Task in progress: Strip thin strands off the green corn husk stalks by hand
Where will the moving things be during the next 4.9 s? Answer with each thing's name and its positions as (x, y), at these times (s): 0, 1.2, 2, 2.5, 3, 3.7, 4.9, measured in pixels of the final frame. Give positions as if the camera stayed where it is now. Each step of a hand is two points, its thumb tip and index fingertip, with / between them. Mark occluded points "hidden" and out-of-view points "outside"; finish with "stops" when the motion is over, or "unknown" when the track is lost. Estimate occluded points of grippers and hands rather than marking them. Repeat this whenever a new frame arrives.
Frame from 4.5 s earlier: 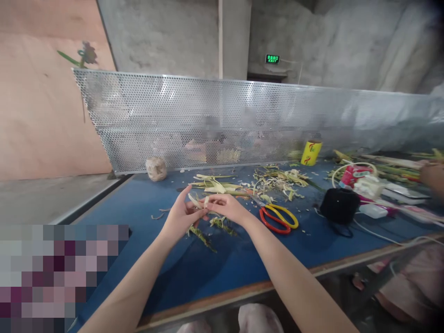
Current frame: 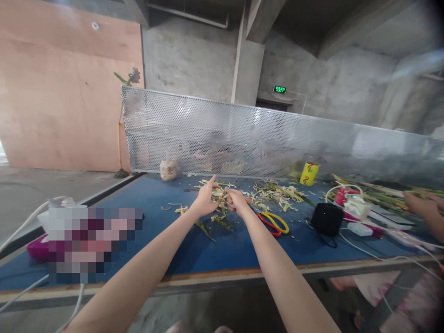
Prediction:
pale green corn husk piece: (223, 195) (224, 196) (216, 191) stops
left hand: (221, 198)/(217, 174) (223, 197)/(220, 176) (217, 197)/(210, 185) (217, 198)/(212, 191) (213, 188)/(211, 181) (217, 192)/(210, 184) (218, 190)/(210, 183)
right hand: (223, 191)/(221, 191) (227, 187)/(231, 196) (221, 190)/(221, 201) (220, 193)/(224, 203) (221, 191)/(222, 201) (222, 193)/(220, 191) (221, 192)/(223, 194)

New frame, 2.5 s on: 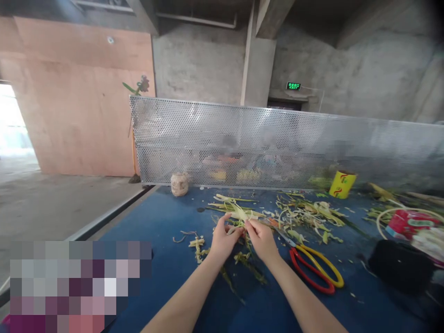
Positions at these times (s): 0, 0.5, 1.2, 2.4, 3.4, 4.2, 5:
left hand: (242, 228)/(232, 216) (238, 219)/(233, 206) (243, 224)/(231, 208) (244, 222)/(231, 209) (235, 225)/(226, 209) (246, 233)/(235, 209) (245, 229)/(235, 211)
right hand: (246, 223)/(251, 236) (246, 221)/(248, 233) (248, 224)/(245, 220) (247, 222)/(249, 223) (245, 231)/(240, 226) (249, 223)/(252, 213) (246, 228)/(250, 217)

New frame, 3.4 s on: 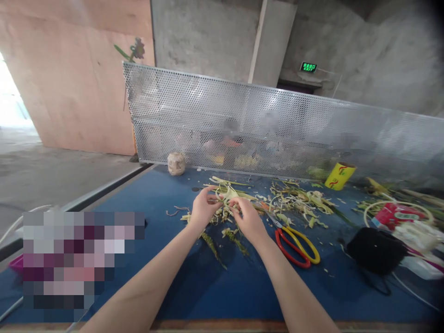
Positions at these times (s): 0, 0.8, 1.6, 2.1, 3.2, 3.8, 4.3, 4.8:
left hand: (225, 204)/(218, 188) (234, 211)/(227, 190) (233, 208)/(226, 191) (232, 206)/(224, 190) (232, 212)/(227, 191) (234, 213)/(232, 192) (234, 211)/(230, 193) (231, 209)/(230, 195)
right hand: (233, 210)/(228, 205) (238, 203)/(242, 194) (234, 207)/(240, 198) (234, 206)/(240, 197) (234, 210)/(231, 211) (237, 206)/(238, 199) (238, 205)/(236, 204) (234, 209)/(228, 205)

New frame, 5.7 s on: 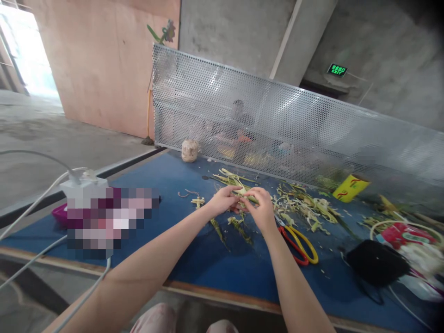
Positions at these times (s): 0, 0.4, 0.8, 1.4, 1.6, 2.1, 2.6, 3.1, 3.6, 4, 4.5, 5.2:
left hand: (242, 198)/(243, 188) (241, 198)/(242, 188) (241, 195)/(241, 187) (237, 197)/(239, 189) (237, 198)/(239, 192) (236, 193)/(238, 188) (239, 189)/(237, 182) (244, 195)/(236, 181) (246, 197)/(238, 183) (245, 198)/(239, 186) (246, 201)/(241, 189) (244, 195)/(239, 181)
right hand: (242, 198)/(244, 197) (242, 199)/(243, 198) (244, 199)/(240, 196) (247, 207)/(238, 196) (243, 205)/(238, 197) (248, 200)/(239, 191) (251, 196)/(242, 188) (248, 197)/(239, 189) (248, 197)/(239, 192) (248, 195)/(242, 194) (254, 192)/(249, 194) (240, 198)/(236, 198)

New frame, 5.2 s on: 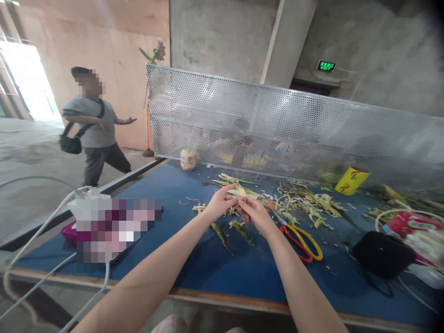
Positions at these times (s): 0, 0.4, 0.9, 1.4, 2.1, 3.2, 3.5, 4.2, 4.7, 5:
left hand: (242, 198)/(237, 185) (242, 196)/(232, 178) (243, 196)/(234, 179) (237, 191)/(233, 181) (243, 207)/(239, 194) (237, 193)/(235, 185) (232, 186)/(229, 181) (243, 198)/(230, 180) (242, 193)/(230, 176) (241, 197)/(229, 179)
right hand: (239, 201)/(236, 202) (241, 199)/(239, 201) (243, 198)/(243, 199) (245, 197)/(247, 201) (240, 199)/(243, 201) (239, 199)/(243, 204) (245, 194)/(244, 201) (243, 195)/(235, 197) (248, 191)/(239, 192) (246, 194)/(239, 193)

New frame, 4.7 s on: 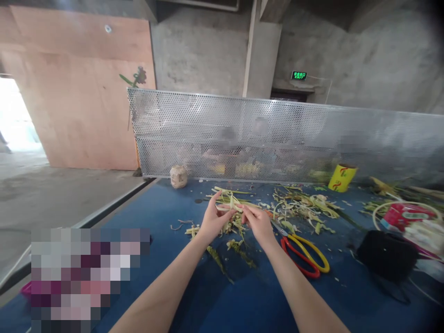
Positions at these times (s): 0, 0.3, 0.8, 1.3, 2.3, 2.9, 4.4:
left hand: (237, 210)/(222, 192) (236, 214)/(222, 194) (240, 218)/(230, 200) (243, 223)/(237, 202) (237, 213)/(226, 198) (238, 220)/(227, 194) (239, 224)/(222, 193)
right hand: (242, 206)/(234, 208) (241, 210)/(234, 209) (237, 214)/(234, 215) (241, 213)/(237, 212) (239, 219)/(241, 226) (243, 219)/(246, 228) (240, 223)/(241, 220)

